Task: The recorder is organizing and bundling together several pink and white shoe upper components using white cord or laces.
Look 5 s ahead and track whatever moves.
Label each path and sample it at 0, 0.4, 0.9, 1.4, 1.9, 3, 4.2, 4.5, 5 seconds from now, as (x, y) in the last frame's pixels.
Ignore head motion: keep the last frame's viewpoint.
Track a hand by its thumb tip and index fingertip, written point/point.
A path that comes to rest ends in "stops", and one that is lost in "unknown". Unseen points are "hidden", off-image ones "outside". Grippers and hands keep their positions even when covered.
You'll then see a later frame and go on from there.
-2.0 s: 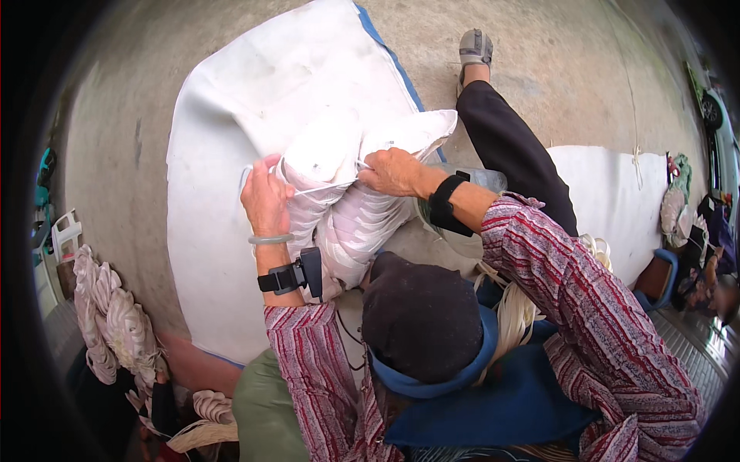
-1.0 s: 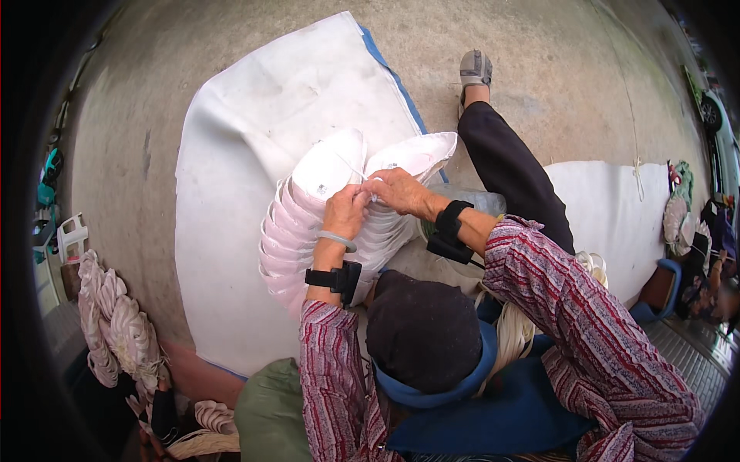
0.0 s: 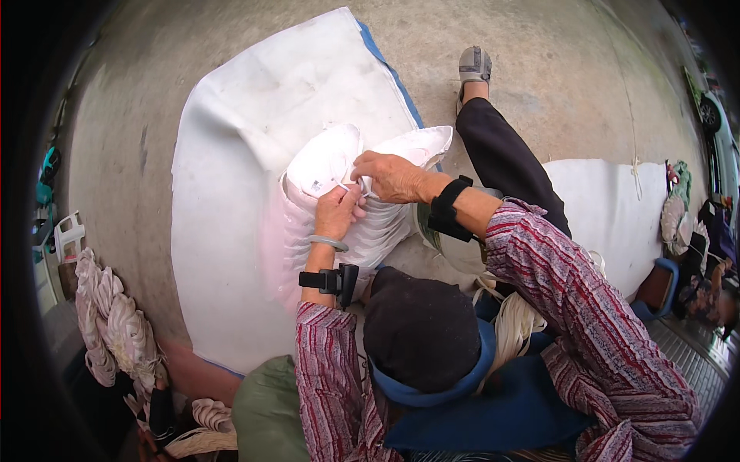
bundle of pink and white shoe uppers: (345, 204) (346, 208) (334, 204) (338, 207) (330, 219) (334, 219) (337, 210) stops
white cord: (351, 187) (361, 202) (351, 188) (346, 191) (363, 187) (356, 182) (360, 190) (360, 183) (358, 181)
left hand: (356, 186)/(362, 193) (360, 198)/(360, 195) (353, 192)/(347, 193) (353, 192)/(347, 188) (364, 193)/(357, 190) (359, 195)/(355, 188) (355, 193)/(347, 189) (355, 194)/(350, 194) (350, 202)/(346, 197)
right hand: (370, 177)/(356, 171) (387, 224)/(399, 221) (361, 193)/(358, 192) (359, 187)/(357, 188) (373, 184)/(377, 187) (366, 189)/(364, 183) (368, 169)/(367, 167) (379, 157)/(375, 153) (365, 153)/(362, 154)

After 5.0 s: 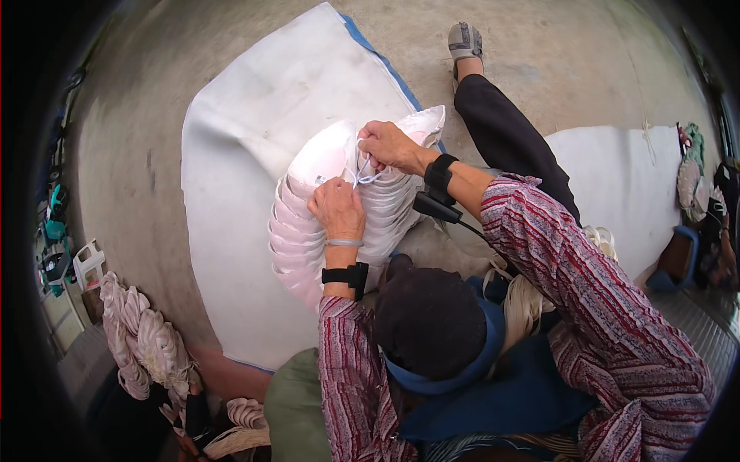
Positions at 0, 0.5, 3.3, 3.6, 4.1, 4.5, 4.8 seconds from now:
bundle of pink and white shoe uppers: (343, 200) (344, 203) (343, 148) (359, 152) (344, 183) (348, 231) (346, 233)
white cord: (362, 171) (365, 176) (303, 170) (325, 171) (307, 227) (312, 258) (326, 252)
left hand: (357, 192)/(352, 187) (361, 193)/(356, 187) (296, 168)/(301, 177) (313, 162)/(317, 173) (293, 219)/(303, 236) (304, 251)/(312, 260) (320, 247)/(326, 251)
right hand: (366, 143)/(363, 144) (382, 130)/(381, 130) (690, 247)/(684, 236) (687, 257)/(682, 247) (684, 255)/(679, 247) (639, 190)/(643, 176) (554, 144)/(548, 140)

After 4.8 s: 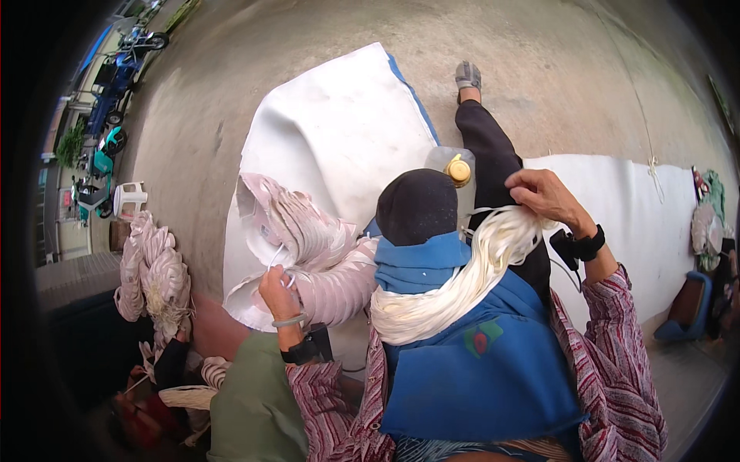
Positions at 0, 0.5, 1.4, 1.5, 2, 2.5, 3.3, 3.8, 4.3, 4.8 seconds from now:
bundle of pink and white shoe uppers: (301, 254) (293, 216) (588, 132) (585, 142) (573, 182) (570, 191) (550, 212) (618, 209) (587, 260) (587, 259)
white cord: (281, 268) (259, 228) (620, 116) (620, 127) (615, 160) (603, 179) (650, 215) (668, 232) (641, 267) (620, 288)
left hand: (276, 263)/(281, 267) (255, 208)/(261, 211) (540, 102)/(532, 106) (545, 120)/(539, 123) (556, 181)/(550, 183) (542, 197)/(546, 184) (482, 179)/(481, 171) (399, 232)/(410, 185) (402, 236)/(410, 186) (393, 217)/(392, 189)
right hand: (517, 189)/(513, 183) (510, 198)/(506, 197) (590, 152)/(614, 119) (580, 156)/(598, 117) (529, 180)/(534, 158) (523, 185)/(525, 171) (548, 191)/(536, 200) (636, 234)/(630, 237) (592, 291)/(588, 291) (613, 292)/(610, 292)

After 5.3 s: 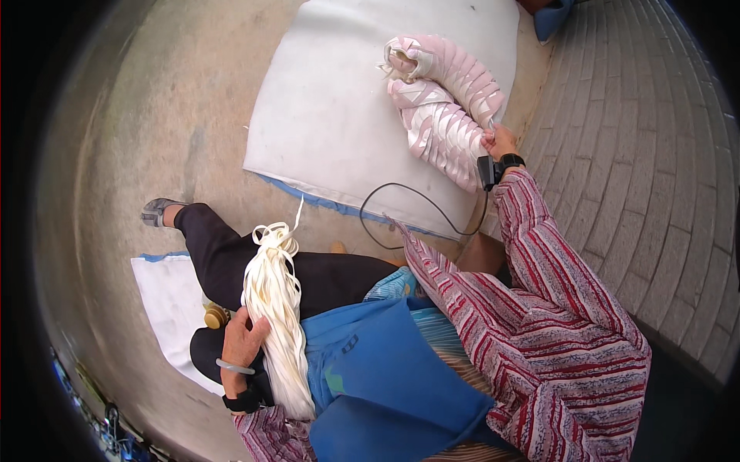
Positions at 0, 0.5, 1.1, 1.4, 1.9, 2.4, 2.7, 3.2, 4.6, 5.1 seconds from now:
bundle of pink and white shoe uppers: (445, 106) (445, 102) (449, 101) (458, 99) (454, 101) (441, 113) (448, 108) (433, 103) (188, 383) (221, 350)
white cord: (490, 127) (489, 129) (486, 131) (486, 131) (486, 131) (486, 131) (501, 121) (473, 83) (197, 409) (206, 379)
left hand: (266, 321)/(261, 311) (219, 363)/(205, 355) (226, 390)/(208, 390) (223, 386)/(206, 383) (221, 381)/(202, 381) (211, 381)/(195, 380) unknown
right hand: (493, 123)/(489, 126) (455, 112)/(451, 111) (415, 143)/(418, 147) (430, 139)/(435, 143) (474, 123)/(476, 127) (502, 134)/(505, 135) (485, 126)/(493, 130) (477, 70)/(472, 79) outside/(232, 460) (204, 424)/(221, 420)

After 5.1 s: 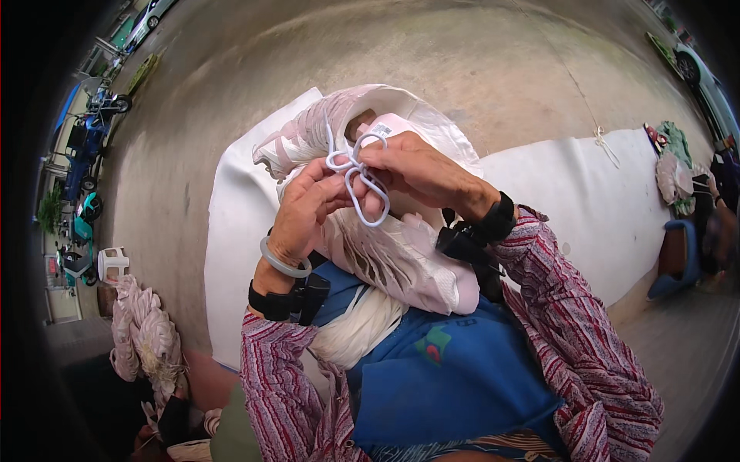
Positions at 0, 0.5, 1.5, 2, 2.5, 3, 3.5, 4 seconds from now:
bundle of pink and white shoe uppers: (376, 185) (370, 211) (366, 220) (362, 215) (365, 215) (362, 221) (368, 223) (371, 219)
white cord: (356, 170) (322, 180) (309, 192) (332, 183) (350, 185) stops
left hand: (336, 175)/(353, 161) (290, 187)/(315, 181) (299, 187)/(310, 186) (326, 180)/(338, 178) (347, 184)/(353, 184) (345, 189)/(346, 191) (345, 181)/(349, 187) (346, 182)/(352, 185)
right hand: (366, 152)/(358, 179) (313, 169)/(309, 193) (321, 202)/(308, 202) (346, 185)/(339, 182) (367, 189)/(377, 195) (364, 178)/(350, 175) (362, 176)/(354, 170) (376, 192)/(382, 198)

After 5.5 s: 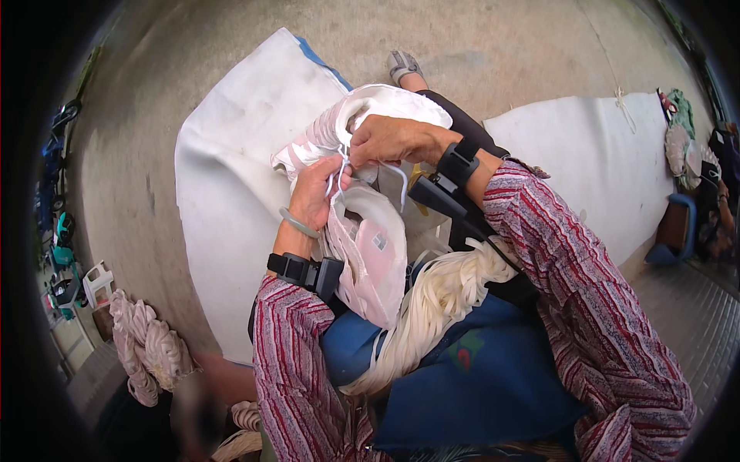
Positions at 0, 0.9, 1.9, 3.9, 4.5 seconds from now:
bundle of pink and white shoe uppers: (361, 194) (360, 217) (365, 194) stops
white cord: (345, 165) (288, 138) (340, 122) (336, 165) (334, 168)
right hand: (355, 163)/(361, 169) (302, 130)/(302, 153) (365, 45)/(368, 43) (354, 177)/(359, 188) (344, 178)/(341, 169)

